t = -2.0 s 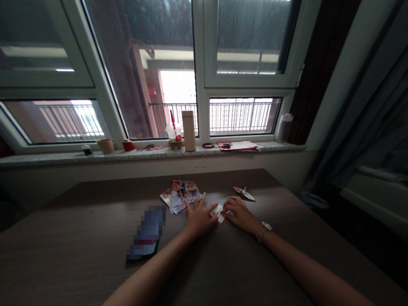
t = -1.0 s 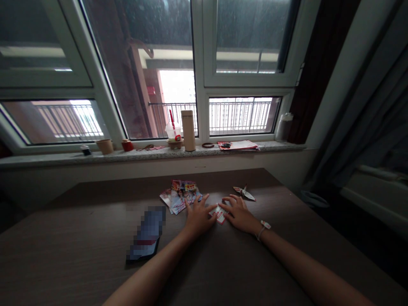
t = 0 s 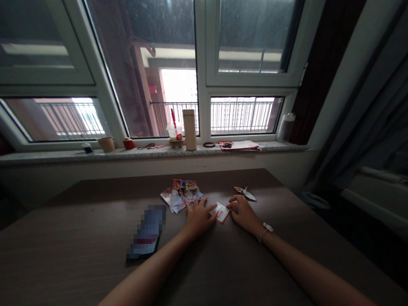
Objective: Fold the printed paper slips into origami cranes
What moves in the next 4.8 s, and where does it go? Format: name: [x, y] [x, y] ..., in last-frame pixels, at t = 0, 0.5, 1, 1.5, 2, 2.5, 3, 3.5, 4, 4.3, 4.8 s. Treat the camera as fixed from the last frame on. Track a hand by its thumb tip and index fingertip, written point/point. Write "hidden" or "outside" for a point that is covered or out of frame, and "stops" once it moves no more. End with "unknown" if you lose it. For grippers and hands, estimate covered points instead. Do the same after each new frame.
left hand: [217, 214]/[217, 204] [218, 215]/[217, 205] [220, 221]/[219, 207] [220, 225]/[219, 206] [220, 225]/[219, 206] [220, 226]/[219, 206] [220, 218]/[219, 207] stops
right hand: [233, 210]/[225, 208] [229, 209]/[226, 208] [226, 208]/[225, 209] [223, 208]/[223, 208] stops

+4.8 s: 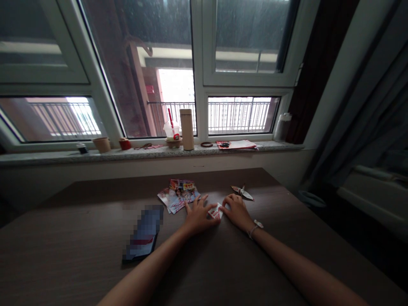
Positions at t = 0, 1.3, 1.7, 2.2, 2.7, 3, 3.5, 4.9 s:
right hand: [220, 207]/[222, 207] [225, 207]/[222, 207] [225, 207]/[222, 206] [224, 206]/[222, 206] [222, 208]/[222, 208] [221, 211]/[222, 209] stops

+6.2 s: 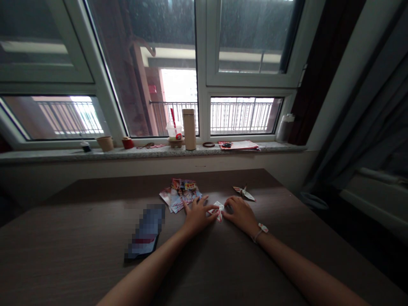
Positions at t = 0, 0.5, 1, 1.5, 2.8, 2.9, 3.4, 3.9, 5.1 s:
right hand: [223, 212]/[226, 207] [224, 206]/[225, 206] [225, 203]/[225, 204] [221, 210]/[219, 210] [221, 216]/[221, 217] [221, 215]/[221, 217] [220, 213]/[220, 213] [221, 214]/[218, 215] [222, 210]/[216, 206]

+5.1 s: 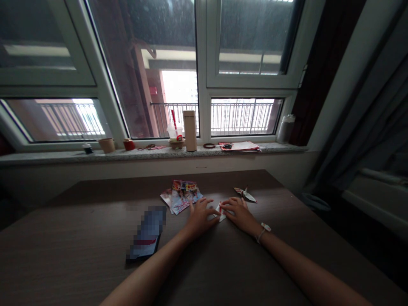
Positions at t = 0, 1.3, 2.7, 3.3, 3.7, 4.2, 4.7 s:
right hand: [224, 211]/[217, 207] [223, 211]/[219, 211] [223, 210]/[219, 211] [223, 212]/[220, 211] [225, 215]/[220, 210] [225, 214]/[224, 216] [223, 210]/[223, 211]

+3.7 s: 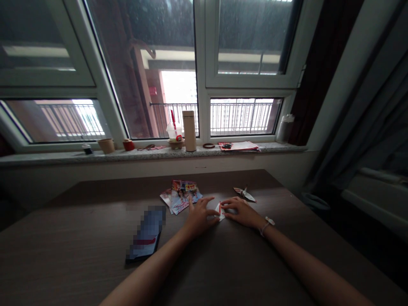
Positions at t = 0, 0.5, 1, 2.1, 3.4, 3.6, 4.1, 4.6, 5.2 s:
right hand: [225, 215]/[220, 210] [224, 214]/[223, 215] [222, 210]/[222, 211] [224, 217]/[222, 216] [227, 210]/[224, 208] [227, 210]/[224, 208] [229, 207]/[226, 207] [228, 209]/[225, 208] [226, 209]/[223, 208]

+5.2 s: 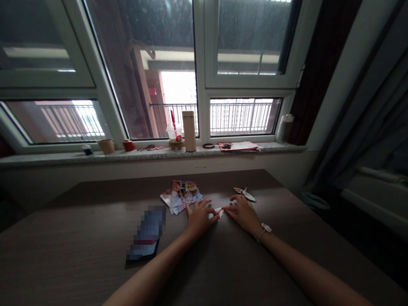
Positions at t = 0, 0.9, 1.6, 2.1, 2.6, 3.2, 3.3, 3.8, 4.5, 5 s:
right hand: [226, 209]/[223, 208] [225, 208]/[222, 206] [229, 204]/[226, 202] [227, 207]/[227, 209] [225, 210]/[223, 209] [222, 218]/[224, 208] [222, 217]/[224, 208] [226, 206]/[228, 208] [223, 216]/[227, 208] [224, 214]/[228, 209]

